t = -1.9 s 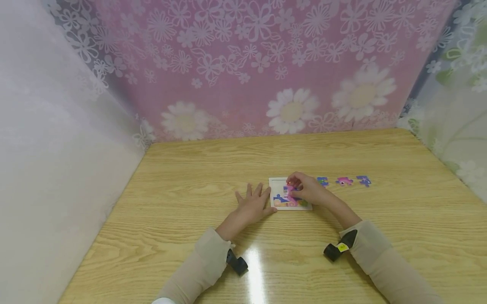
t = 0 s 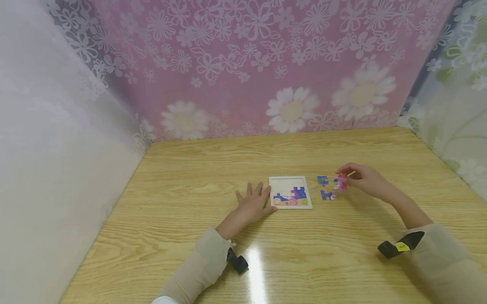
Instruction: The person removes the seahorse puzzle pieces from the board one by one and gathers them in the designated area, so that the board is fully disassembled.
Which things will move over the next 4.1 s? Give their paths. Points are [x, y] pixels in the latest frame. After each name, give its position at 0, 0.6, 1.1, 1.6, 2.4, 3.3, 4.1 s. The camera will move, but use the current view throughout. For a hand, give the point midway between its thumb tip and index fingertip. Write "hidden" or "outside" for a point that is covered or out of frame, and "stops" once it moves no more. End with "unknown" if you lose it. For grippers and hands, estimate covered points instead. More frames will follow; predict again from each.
pink seahorse body puzzle piece: [342, 183] [350, 192] [351, 194] [351, 193] [351, 194] hidden [351, 194]
right hand: [344, 176] [354, 185] [354, 187] [353, 187] [352, 188] [326, 182] [303, 188]

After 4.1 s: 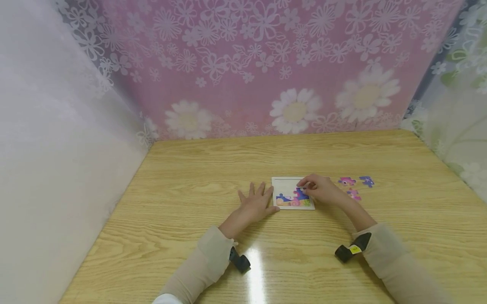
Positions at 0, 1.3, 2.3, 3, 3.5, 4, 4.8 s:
blue puzzle piece with pink tab: [301, 193] [302, 193] [304, 189] [324, 183] [344, 182] [360, 185] [376, 191]
right hand: [306, 188] [307, 190] [310, 184] [329, 179] [347, 178] [363, 180] [380, 187]

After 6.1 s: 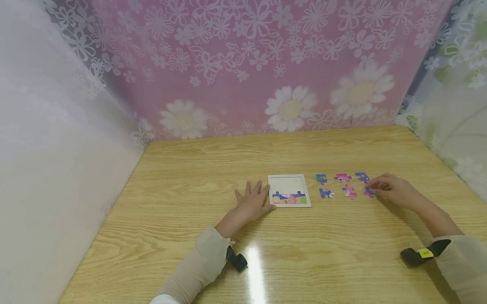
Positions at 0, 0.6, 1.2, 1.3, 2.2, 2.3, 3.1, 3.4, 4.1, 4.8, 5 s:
right hand: [374, 189] [375, 187] [364, 177] [360, 177] [309, 179] [305, 180] [283, 191] [282, 194] stops

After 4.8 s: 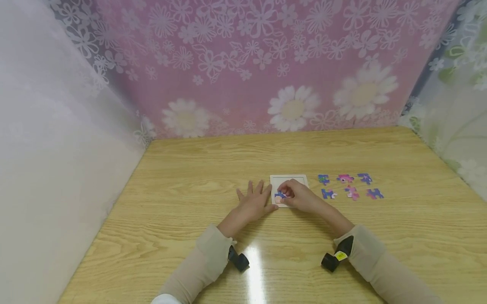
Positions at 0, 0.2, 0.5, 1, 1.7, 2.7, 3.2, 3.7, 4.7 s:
blue and peach corner puzzle piece: [280, 197] [280, 197] [280, 197] [280, 196] [281, 194] [323, 190] [335, 201] [334, 210] [333, 210]
right hand: [286, 196] [287, 196] [287, 196] [287, 195] [288, 189] [327, 185] [340, 196] [339, 205] [338, 206]

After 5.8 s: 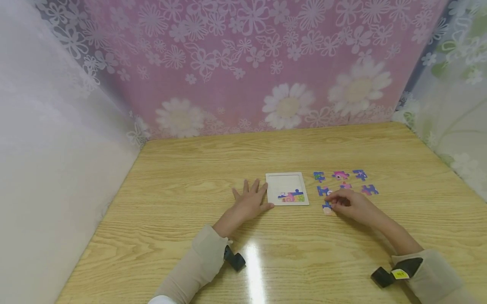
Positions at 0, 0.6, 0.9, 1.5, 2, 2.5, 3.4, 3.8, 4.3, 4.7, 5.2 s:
pink and blue seahorse tail puzzle piece: [288, 198] [288, 198] [288, 198] [288, 198] [288, 197] [288, 197] [287, 196] [287, 196] [296, 193] [316, 190] [336, 192]
right hand: [334, 203] [320, 195] [308, 192] [295, 196] [293, 195] [293, 195] [292, 193] [292, 192] [301, 188] [320, 187] [340, 188]

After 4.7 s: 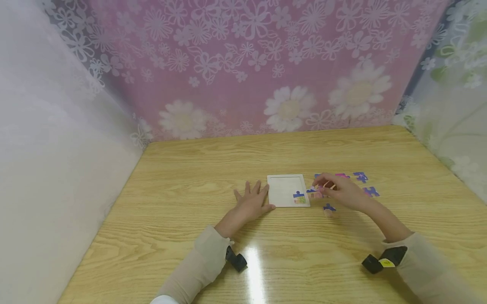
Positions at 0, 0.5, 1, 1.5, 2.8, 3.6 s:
pink and blue seahorse tail puzzle piece: [317, 192] [336, 194] [350, 198] [355, 206] [355, 210] [356, 211]
right hand: [321, 188] [341, 190] [355, 193] [360, 200] [359, 207] [359, 207]

